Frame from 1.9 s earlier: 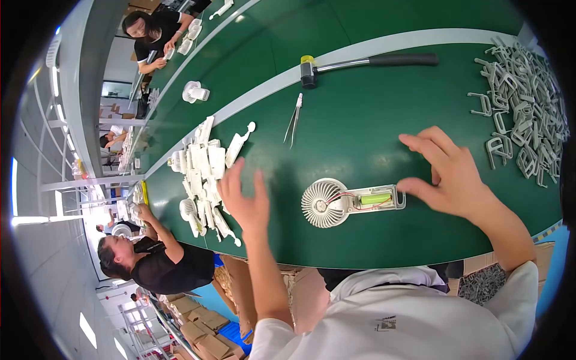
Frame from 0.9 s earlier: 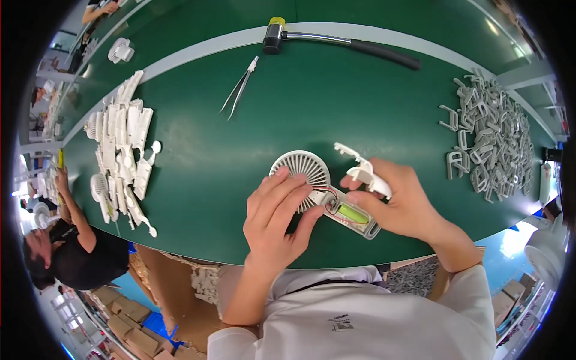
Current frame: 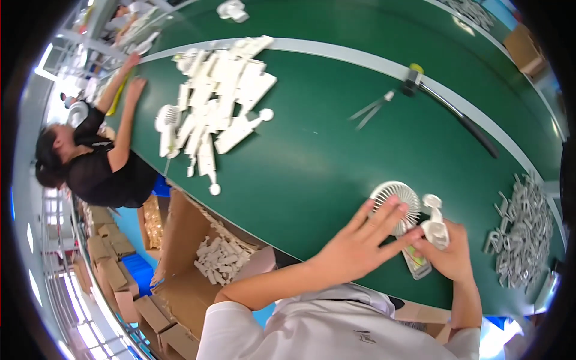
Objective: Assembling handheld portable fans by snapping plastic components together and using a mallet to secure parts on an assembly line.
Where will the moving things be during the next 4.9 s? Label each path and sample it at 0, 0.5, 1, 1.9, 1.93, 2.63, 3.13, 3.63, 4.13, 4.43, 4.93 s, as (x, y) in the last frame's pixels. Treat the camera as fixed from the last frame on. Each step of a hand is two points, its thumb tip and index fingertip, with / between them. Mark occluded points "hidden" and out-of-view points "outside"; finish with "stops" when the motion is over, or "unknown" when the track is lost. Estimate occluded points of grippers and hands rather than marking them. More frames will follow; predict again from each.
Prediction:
white plastic handle cover: (435, 225) (440, 188) (411, 213) (402, 172) (400, 175) (406, 246) (397, 249) (399, 252) (418, 243) (412, 241) (406, 244)
left hand: (385, 245)/(413, 231) (379, 238)/(411, 230) (371, 231)/(403, 241) (372, 231)/(401, 234) (371, 232)/(400, 234) (381, 259)/(405, 240) (389, 260)/(406, 241) (381, 259)/(396, 244) (390, 252)/(402, 224) (393, 245)/(410, 232) (394, 247)/(403, 235)
right hand: (418, 239)/(418, 230) (411, 213)/(427, 187) (416, 207)/(417, 194) (403, 217)/(418, 185) (404, 218)/(417, 187) (408, 256)/(407, 228) (408, 266)/(411, 231) (401, 266)/(404, 226) (412, 262)/(423, 228) (407, 257)/(417, 231) (408, 262)/(411, 250)

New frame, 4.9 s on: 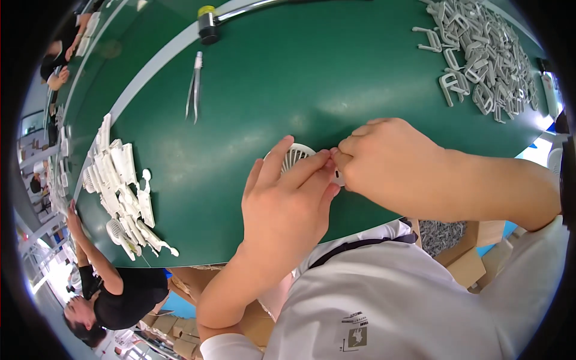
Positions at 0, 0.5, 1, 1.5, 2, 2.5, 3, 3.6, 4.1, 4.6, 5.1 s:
white handheld fan body: (311, 164) (307, 185) (245, 90) (259, 105) (280, 126) (287, 130) (298, 154) (304, 165) (292, 136) (303, 137) (294, 121)
white plastic handle cover: (338, 175) (333, 183) (277, 90) (300, 114) (308, 127) (314, 125) (315, 143) (324, 149) (328, 132) (333, 131) (317, 120)
left hand: (327, 188)/(326, 170) (307, 198)/(267, 160) (272, 115)/(217, 82) (292, 119)/(283, 92) (296, 138)/(284, 109) (300, 143)/(269, 99) (323, 161)/(275, 125) (325, 177)/(273, 148) (325, 185)/(212, 102) (326, 179)/(254, 96) (296, 148)/(252, 92)
right hand: (362, 186)/(356, 172) (347, 193)/(339, 162) (311, 108)/(296, 76) (308, 128)/(306, 95) (319, 148)/(303, 104) (327, 141)/(316, 102) (318, 167)/(308, 124) (330, 178)/(314, 135) (326, 160)/(322, 108) (331, 162)/(327, 123) (320, 118)/(309, 83)

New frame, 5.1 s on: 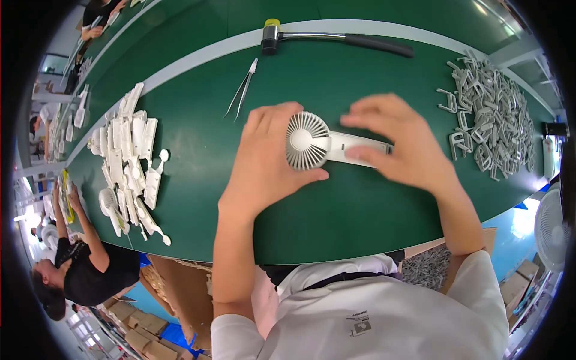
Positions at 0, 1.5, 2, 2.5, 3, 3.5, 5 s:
white handheld fan body: (328, 145) (294, 155) (276, 156) (215, 160) (198, 182) (362, 2) outside
white plastic handle cover: (348, 148) (301, 169) (280, 168) (141, 169) (169, 204) (380, 18) outside
mallet with yellow and black head: (333, 37) (395, 120) (322, 63) stops
white handheld fan body: (96, 141) (96, 141) (96, 141) (96, 141) (96, 141) (96, 141) (84, 148)
left hand: (322, 169)/(300, 109) (305, 112)/(299, 103) (299, 119)/(294, 107) (185, 161)/(234, 98) (234, 131)/(283, 95) (334, 123)/(319, 99) (84, 143)/(81, 149)
right hand: (352, 147)/(350, 116) (396, 131)/(375, 114) (322, 66)/(307, 51) (338, 218)/(327, 203) (324, 225)/(316, 217) (394, 20)/(383, 34) (465, 139)/(467, 128)

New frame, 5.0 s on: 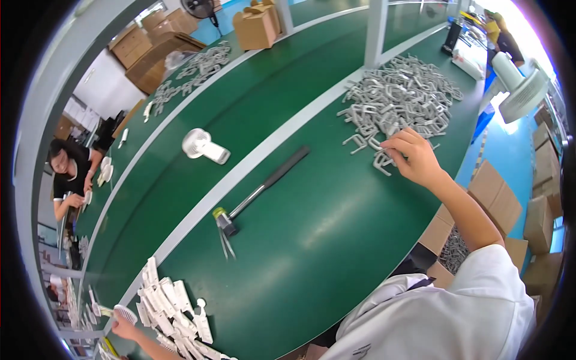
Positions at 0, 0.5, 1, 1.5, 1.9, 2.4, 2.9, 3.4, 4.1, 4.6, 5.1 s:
white handheld fan body: (121, 313) (286, 283) (297, 268) (294, 268) (295, 268) (295, 267) (305, 261) (300, 264) (308, 259) (308, 263) (307, 264)
gray U-shaped plastic clip: (385, 149) (340, 213) (323, 222) (332, 229) (332, 236) (327, 233) (338, 242) (344, 251) (352, 263) (347, 281) (345, 287)
left hand: (118, 309)/(117, 314) (284, 308)/(266, 280) (302, 276)/(289, 263) (300, 275)/(287, 262) (303, 274)/(288, 262) (305, 272)/(288, 261) (317, 269)/(298, 252) (303, 274)/(287, 267) (312, 282)/(311, 257) (312, 276)/(315, 260) (314, 277)/(315, 263)
right hand: (390, 156)/(384, 149) (363, 220)/(356, 223) (337, 241)/(324, 229) (347, 224)/(324, 214) (342, 240)/(318, 228) (335, 250)/(315, 235) (345, 251)/(323, 238) (309, 258)/(300, 251) (299, 251)/(286, 240) (291, 253)/(284, 240) (295, 257)/(287, 247)

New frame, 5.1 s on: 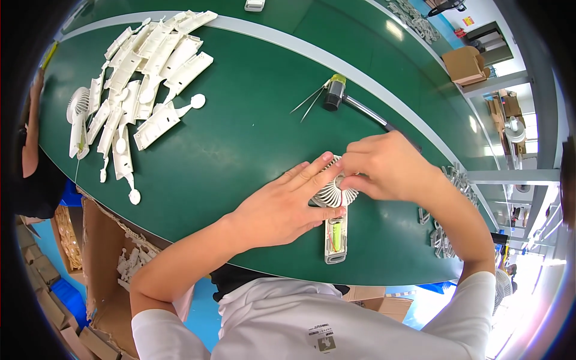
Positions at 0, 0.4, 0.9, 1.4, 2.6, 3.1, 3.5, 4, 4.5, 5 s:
white handheld fan body: (336, 205) (338, 203) (342, 201) (343, 223) (310, 178) (317, 176) (335, 209) (336, 218) (339, 219) (349, 220)
gray U-shaped plastic clip: (336, 258) (337, 257) (338, 256) (342, 254) (321, 221) (337, 214) (358, 251) hidden hidden hidden
white plastic handle cover: (159, 124) (159, 124) (159, 124) (164, 121) (358, 180) (387, 169) (373, 225) (364, 228) (357, 231) (367, 234)
right hand: (343, 190)/(354, 177) (343, 187)/(359, 179) (351, 167)/(360, 155) (188, 125)/(168, 116) (346, 186)/(360, 170) (385, 179)/(383, 168) (365, 228)/(374, 192) (345, 247)/(346, 214) (343, 255)/(347, 216) (361, 260)/(383, 220)

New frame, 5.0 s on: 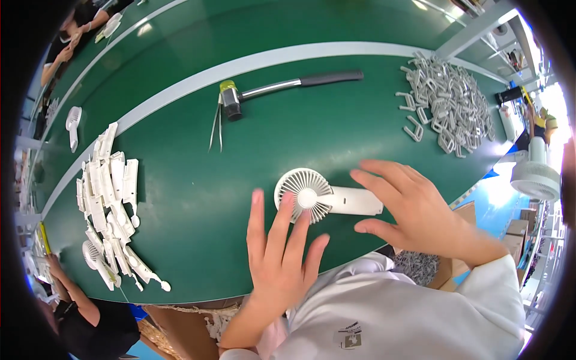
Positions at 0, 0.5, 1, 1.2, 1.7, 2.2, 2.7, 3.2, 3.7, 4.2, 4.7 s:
white handheld fan body: (324, 198) (319, 195) (317, 194) (319, 195) (315, 195) (353, 215) (369, 227) (391, 245) (394, 251) (382, 240) (371, 247)
white plastic handle cover: (349, 201) (342, 201) (347, 202) (347, 203) (348, 205) (369, 246) (373, 259) (388, 272) (390, 279) (384, 269) (378, 275)
left hand: (318, 234)/(305, 211) (328, 215)/(333, 194) (328, 218)/(325, 201) (327, 213)/(327, 196) (327, 221)/(340, 197) (365, 275)/(332, 237) (372, 290)/(355, 256) (376, 296)/(372, 267) (380, 301)/(377, 273) (375, 295)/(369, 264) (379, 302)/(366, 262)
right hand: (361, 227)/(355, 178) (347, 220)/(340, 194) (346, 215)/(345, 194) (353, 217)/(343, 198) (356, 220)/(349, 196) (367, 277)/(353, 248) (364, 291)/(361, 258) (376, 298)/(371, 266) (386, 301)/(374, 276) (377, 289)/(370, 268) (374, 299)/(363, 275)

